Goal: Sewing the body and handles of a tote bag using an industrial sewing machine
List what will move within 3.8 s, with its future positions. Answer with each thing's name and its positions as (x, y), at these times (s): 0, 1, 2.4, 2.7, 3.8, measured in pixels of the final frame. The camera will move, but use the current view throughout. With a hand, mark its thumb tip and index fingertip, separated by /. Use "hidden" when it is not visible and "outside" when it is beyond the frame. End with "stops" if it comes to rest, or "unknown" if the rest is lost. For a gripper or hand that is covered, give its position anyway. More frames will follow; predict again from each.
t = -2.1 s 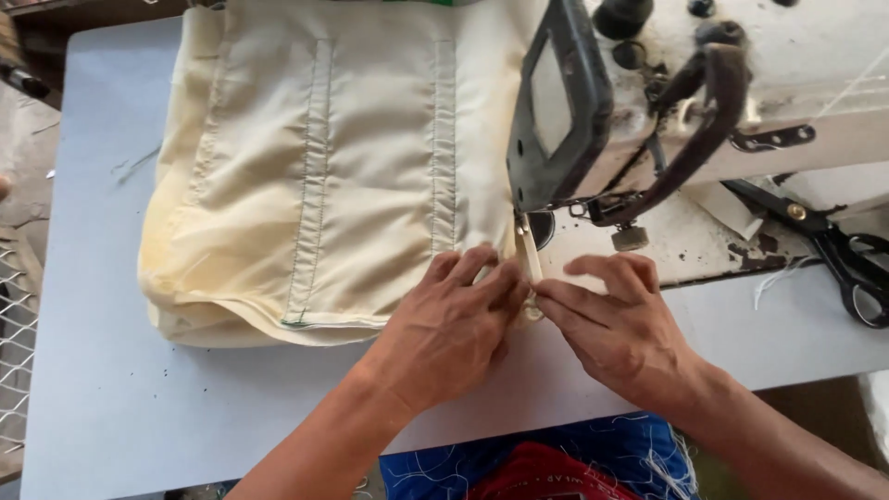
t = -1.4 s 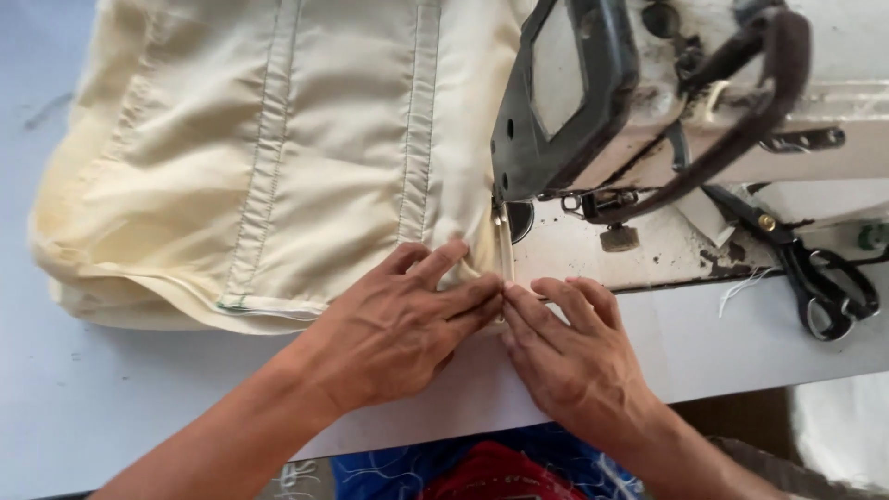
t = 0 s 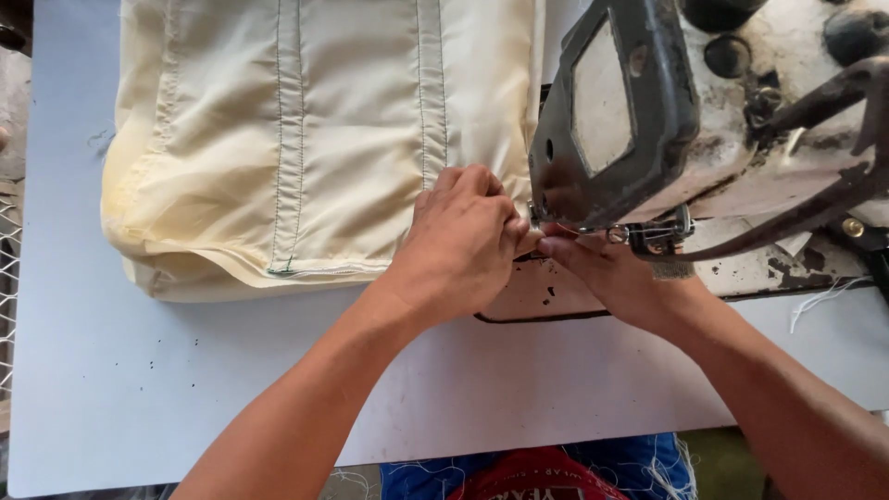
left hand: (521, 221)/(515, 252) (489, 251)/(469, 259) (493, 289)/(486, 298) (500, 273)/(498, 273) (513, 279)/(492, 286)
right hand: (549, 248)/(541, 237) (509, 291)/(507, 283) (525, 270)/(521, 238) (521, 262)/(531, 244) (533, 271)/(523, 249)

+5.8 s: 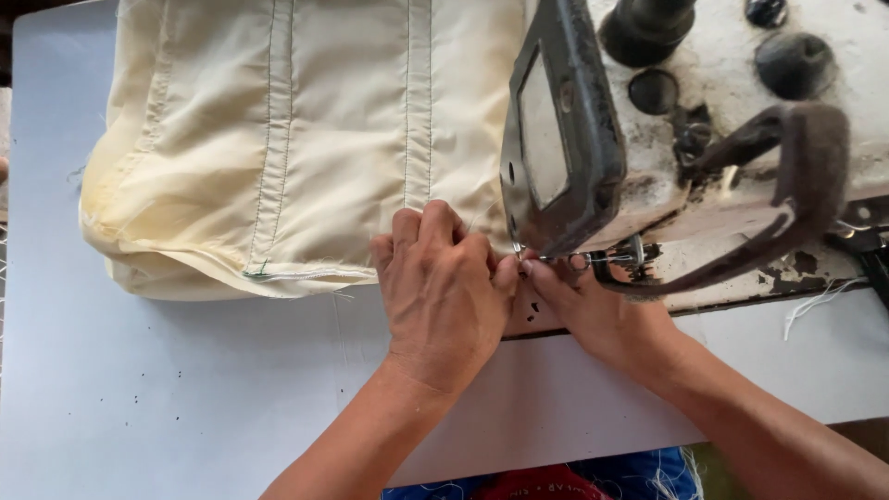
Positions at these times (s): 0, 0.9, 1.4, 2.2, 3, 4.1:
cream tote bag with green handles: (326, 90) (329, 97) (324, 95) (317, 105) (314, 112) (309, 88)
left hand: (515, 260)/(480, 278) (514, 255)/(480, 275) (505, 252)/(478, 269) (499, 241)/(480, 261) (497, 232)/(480, 256) (482, 238)/(478, 255)
right hand: (550, 288)/(531, 256) (531, 285)/(520, 263) (500, 333)/(527, 264) (500, 319)/(525, 255) (515, 331)/(536, 267) (759, 232)/(768, 205)

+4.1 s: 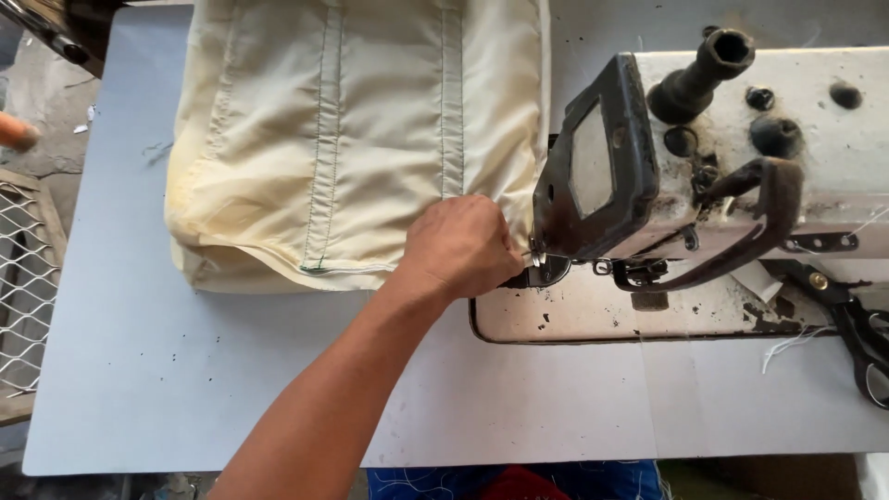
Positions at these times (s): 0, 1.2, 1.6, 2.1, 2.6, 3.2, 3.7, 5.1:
cream tote bag with green handles: (372, 108) (304, 348) (308, 370) (325, 377) (325, 363) (293, 371) (295, 356) (303, 360)
left hand: (508, 257)/(502, 272) (518, 345)/(471, 271) (551, 413)/(486, 348) (502, 454)/(493, 456) (514, 463)/(504, 470) (482, 484)/(473, 473) (466, 451)/(465, 451) (506, 453)/(489, 467)
right hand: (754, 279)/(764, 256) (808, 456)/(823, 411) (573, 419)/(570, 396) (489, 447)/(474, 400) unknown

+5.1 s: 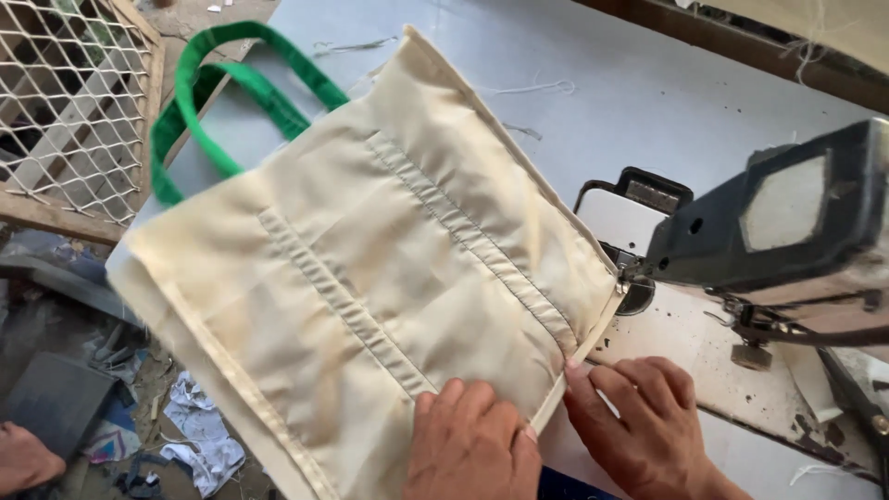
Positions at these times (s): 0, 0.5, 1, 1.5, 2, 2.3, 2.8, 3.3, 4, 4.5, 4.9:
cream tote bag with green handles: (389, 271) (400, 287) (420, 292) (435, 334) (446, 318) (445, 298) (445, 263) (446, 262) (453, 244) (451, 236) (451, 219)
left hand: (532, 434)/(508, 440) (545, 434)/(543, 416) (600, 468)/(584, 451) (588, 372)/(619, 343) (577, 369)/(614, 345) (599, 350)/(620, 335) (615, 299)/(632, 277) (595, 289)/(629, 276) (623, 312)/(626, 294) (513, 398)/(510, 384) (526, 436)/(511, 397)
right hand: (578, 382)/(569, 366) (635, 370)/(628, 354) (618, 404)/(613, 389) (621, 422)/(605, 391) (621, 431)/(598, 396) (584, 453)/(598, 384) (625, 369)/(601, 329) (627, 345)/(624, 320) (620, 346)/(616, 307) (533, 439)/(535, 419) (412, 405)/(408, 378)

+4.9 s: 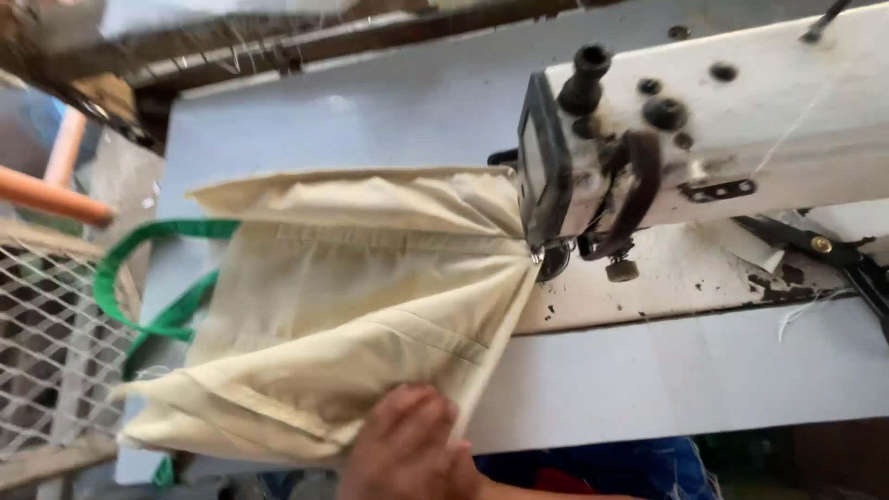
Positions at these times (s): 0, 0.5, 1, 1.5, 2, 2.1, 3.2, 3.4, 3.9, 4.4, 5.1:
cream tote bag with green handles: (347, 299) (326, 325) (327, 315) (335, 314) (341, 313) (344, 313) (319, 334) (338, 334) (384, 351) (384, 345) (386, 302)
left hand: (484, 453)/(465, 422) (486, 430)/(472, 439) (469, 409)/(478, 407) (494, 397)/(491, 404) (506, 394)/(493, 421) (502, 392)/(489, 420) (520, 395)/(513, 403) (558, 410)/(542, 412) (536, 388)/(574, 346) (543, 379)/(571, 343) (536, 329)/(556, 305)
right hand: (405, 469)/(392, 447) (528, 355)/(509, 349) (514, 350)/(502, 351) (514, 354)/(515, 355) (506, 355)/(521, 353) (515, 356)/(523, 349) (511, 404)/(502, 384) (536, 414)/(534, 404) (600, 439)/(567, 405) (602, 436)/(567, 410) (586, 385)/(557, 359)

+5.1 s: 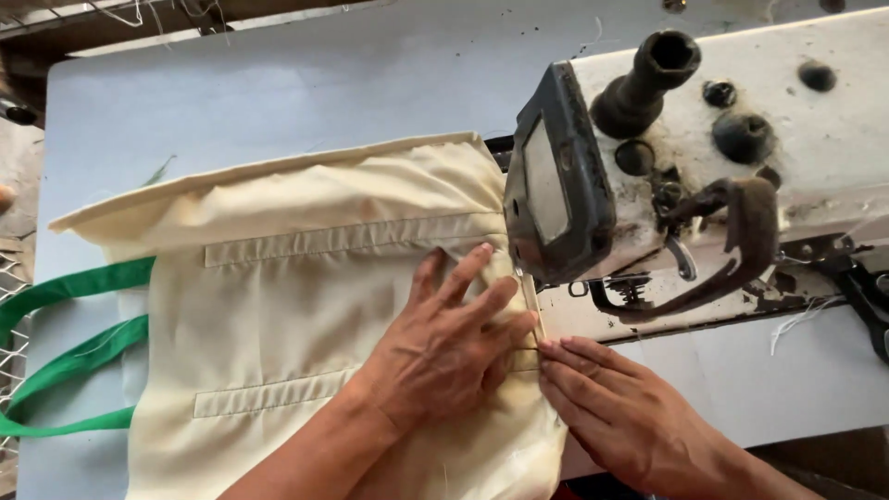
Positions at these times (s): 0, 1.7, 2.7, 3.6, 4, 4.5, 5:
cream tote bag with green handles: (333, 326) hidden (352, 181) (338, 201) stops
left hand: (510, 348)/(531, 320) (27, 486)/(78, 463) (467, 345)/(442, 340) (476, 384)/(465, 390) (479, 392)/(466, 396) (475, 383)/(459, 388) (466, 392)/(459, 404)

